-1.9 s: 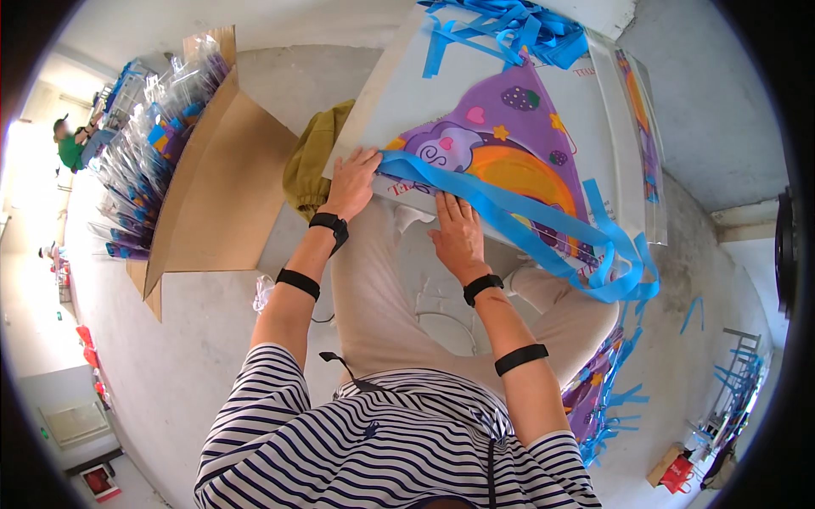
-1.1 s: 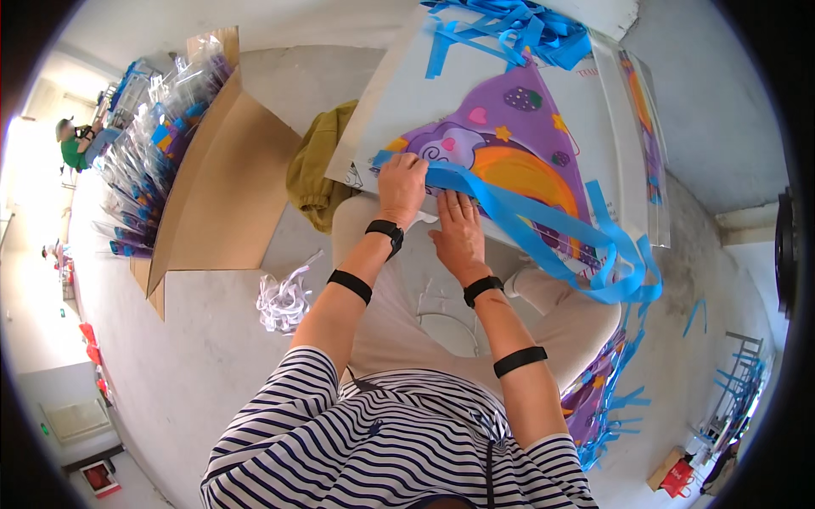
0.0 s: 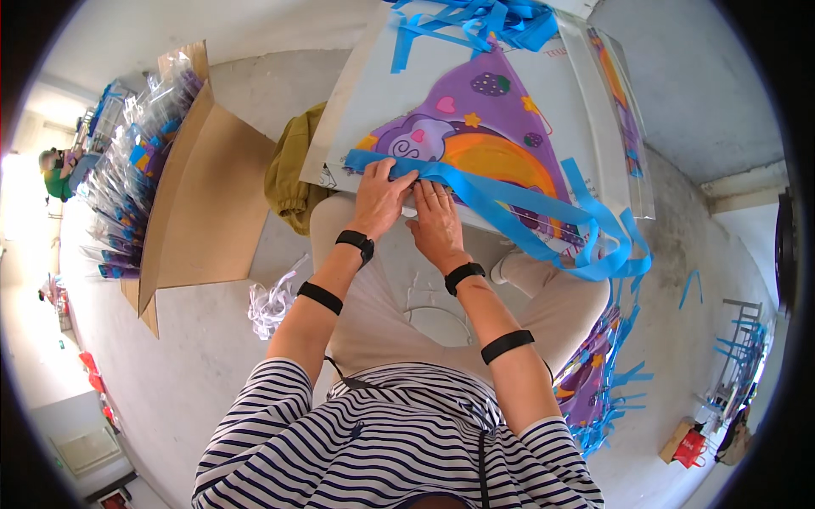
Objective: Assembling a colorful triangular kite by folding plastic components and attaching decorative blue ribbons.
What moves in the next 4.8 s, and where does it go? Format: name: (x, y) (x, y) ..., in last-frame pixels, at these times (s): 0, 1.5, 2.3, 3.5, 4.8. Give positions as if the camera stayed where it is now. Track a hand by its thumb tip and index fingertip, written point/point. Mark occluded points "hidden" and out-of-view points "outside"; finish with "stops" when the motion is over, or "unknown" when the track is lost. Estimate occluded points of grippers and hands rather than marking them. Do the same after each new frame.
long blue ribbon kite tails: (490, 197) (492, 176) (490, 180) (547, 216) (499, 188)
right hand: (410, 224)/(417, 185) (500, 163)/(505, 183) (509, 169)/(510, 180) (695, 275)/(694, 268) (539, 220)/(545, 204)

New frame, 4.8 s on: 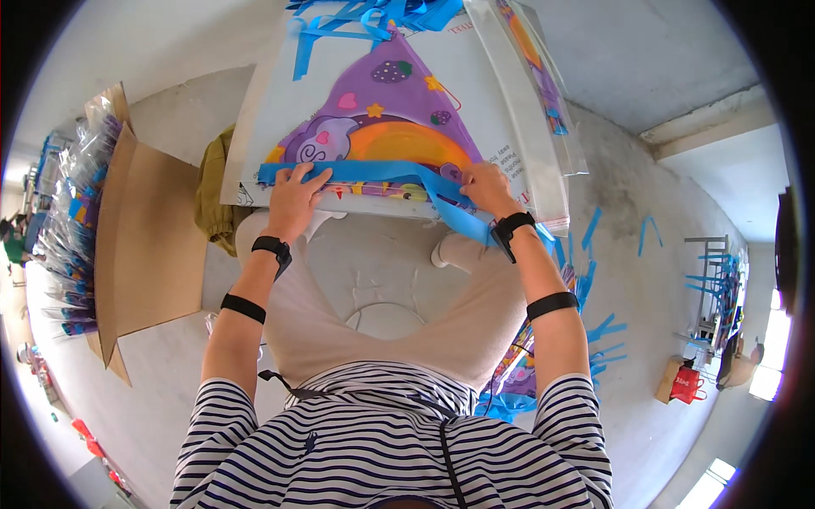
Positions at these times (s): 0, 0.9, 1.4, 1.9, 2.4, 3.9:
long blue ribbon kite tails: (414, 173) (413, 177) (415, 179) (412, 202) (420, 194) (428, 178)
left hand: (313, 196)/(329, 173) (311, 196)/(325, 173) (312, 195)/(326, 173) (311, 195)/(326, 172) (311, 195)/(326, 173) (360, 216)/(358, 170)
right hand: (462, 196)/(466, 180) (487, 210)/(490, 198) (494, 199)/(495, 190) (480, 252)/(475, 229) (523, 232)/(523, 218) (598, 214)/(599, 208)

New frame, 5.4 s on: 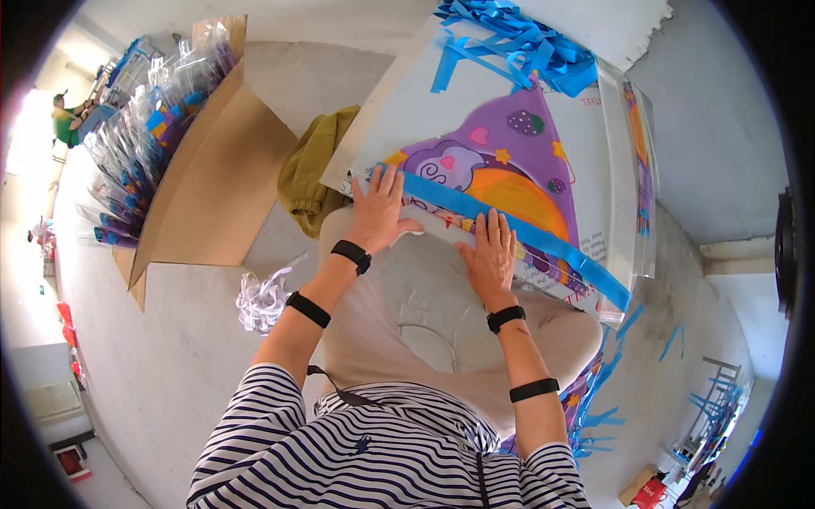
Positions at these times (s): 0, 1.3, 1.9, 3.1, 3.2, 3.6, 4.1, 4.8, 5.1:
long blue ribbon kite tails: (499, 221) (534, 235) (528, 233) (474, 186) (425, 188) (452, 193) (445, 193) stops
left hand: (418, 229)/(401, 174) (482, 243)/(485, 217) (482, 264)/(503, 224) (495, 256)/(504, 221) (499, 266)/(510, 225) (496, 273)/(513, 229) stops
right hand: (458, 244)/(481, 215) (620, 298)/(619, 306) (623, 305)/(600, 304) (370, 167)/(379, 157) (441, 171)/(450, 162) (545, 215)/(544, 217) (535, 211)/(533, 215) (527, 228)/(528, 224) (526, 226)/(530, 223)

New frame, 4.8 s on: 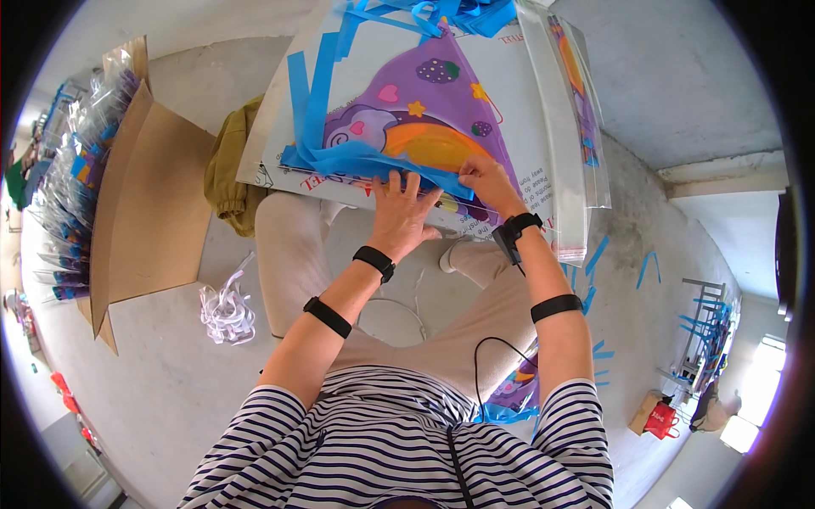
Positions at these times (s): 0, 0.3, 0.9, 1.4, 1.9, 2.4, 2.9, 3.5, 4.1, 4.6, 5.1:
left hand: (433, 233)/(439, 189) (433, 235)/(441, 187) (432, 237)/(437, 185) (429, 242)/(435, 180) (430, 238)/(429, 181) (422, 213)/(425, 181) (412, 180)/(405, 153) (292, 136)/(285, 124) (258, 137)/(252, 133) (348, 186)/(341, 157) (286, 146)/(287, 133)
right hand: (460, 179)/(460, 175) (458, 177)/(462, 174) (456, 182)/(463, 173) (458, 181)/(464, 172) (447, 172)/(455, 156) (408, 208)/(431, 175) (402, 211)/(416, 180) stops

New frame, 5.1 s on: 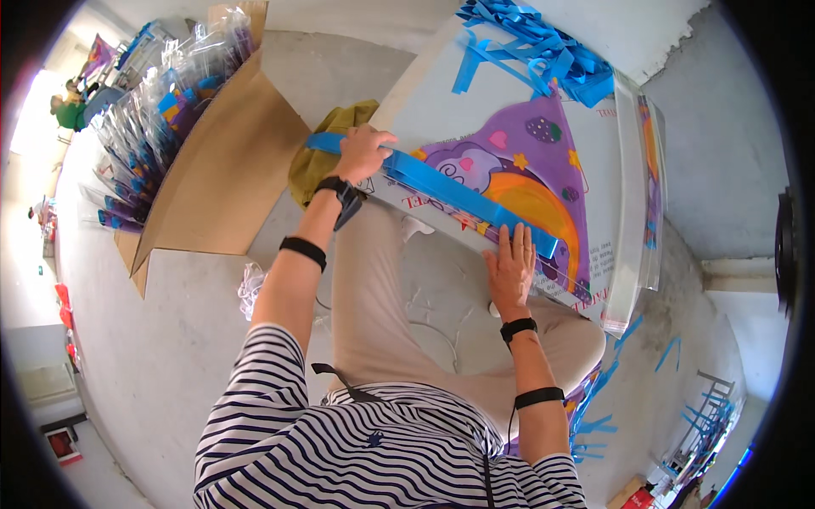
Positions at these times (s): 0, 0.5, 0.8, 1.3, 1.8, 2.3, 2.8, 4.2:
long blue ribbon kite tails: (452, 192) (453, 193) (451, 194) (450, 193) (446, 189) (446, 189) (446, 189) (406, 167)
left hand: (391, 157)/(393, 145) (395, 163)/(389, 156) (390, 163)/(387, 156) (404, 172)/(411, 167) (461, 231)/(455, 196) (446, 217)/(436, 188) (446, 215)/(440, 184) (460, 242)/(459, 196)
right hand: (488, 251)/(505, 227) (490, 253)/(507, 228) (489, 253)/(507, 228) (489, 254)/(507, 229) (488, 252)/(505, 227) (490, 252)/(507, 227) (491, 252)/(508, 227) (370, 149)/(372, 123)

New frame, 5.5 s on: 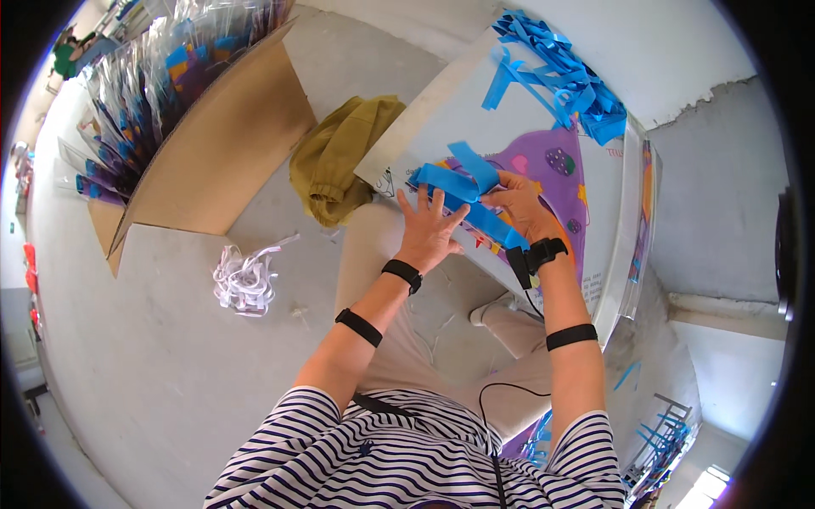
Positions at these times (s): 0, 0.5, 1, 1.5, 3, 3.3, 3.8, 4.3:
right hand: (483, 199)/(477, 180) (510, 229)/(514, 215) (512, 243)/(513, 236) (529, 246)/(526, 243) (501, 218)/(513, 217) (506, 224)/(515, 223) (495, 214)/(508, 218) (508, 224)/(514, 226)

